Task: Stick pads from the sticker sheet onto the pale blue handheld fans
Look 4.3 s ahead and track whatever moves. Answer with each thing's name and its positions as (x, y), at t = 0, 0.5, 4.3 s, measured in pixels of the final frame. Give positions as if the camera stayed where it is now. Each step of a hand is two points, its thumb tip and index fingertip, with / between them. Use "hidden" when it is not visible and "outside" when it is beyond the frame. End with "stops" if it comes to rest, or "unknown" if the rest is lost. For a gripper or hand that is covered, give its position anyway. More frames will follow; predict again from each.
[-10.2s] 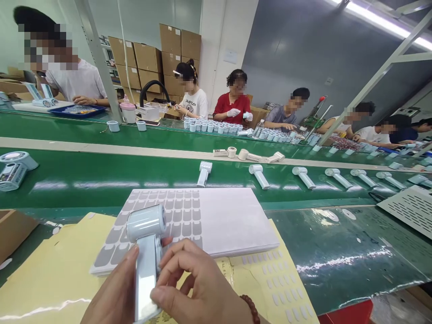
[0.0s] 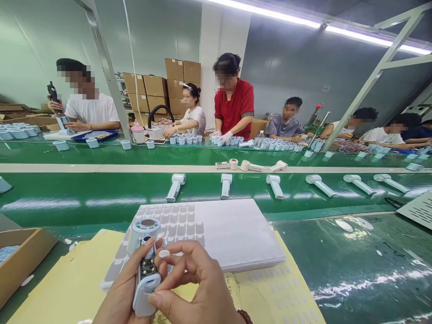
pale blue handheld fan: (146, 265) (145, 266) (150, 257)
left hand: (155, 244)/(155, 241) (154, 244)/(155, 242) (158, 266)/(154, 241)
right hand: (136, 309)/(160, 255) (145, 304)/(159, 254) (174, 271)/(179, 250)

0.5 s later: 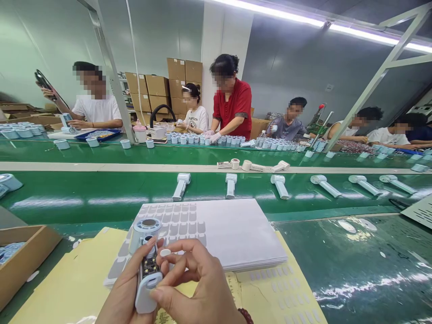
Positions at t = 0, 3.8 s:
pale blue handheld fan: (148, 264) (153, 254)
left hand: (156, 242)/(157, 240) (160, 264)/(157, 239)
right hand: (148, 301)/(161, 252) (176, 269)/(182, 248)

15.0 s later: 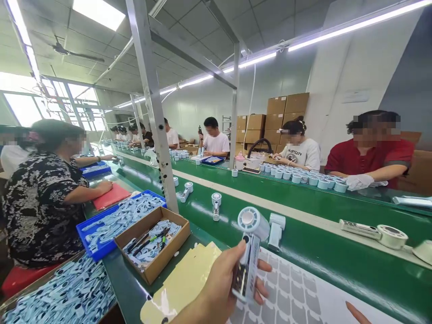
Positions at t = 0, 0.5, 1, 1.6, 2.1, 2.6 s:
pale blue handheld fan: (248, 255) outside outside outside outside outside
left hand: (246, 233)/(260, 252) (268, 310)/(275, 297) (277, 315)/(275, 311) (284, 317)/(277, 313) (285, 318)/(277, 316) outside

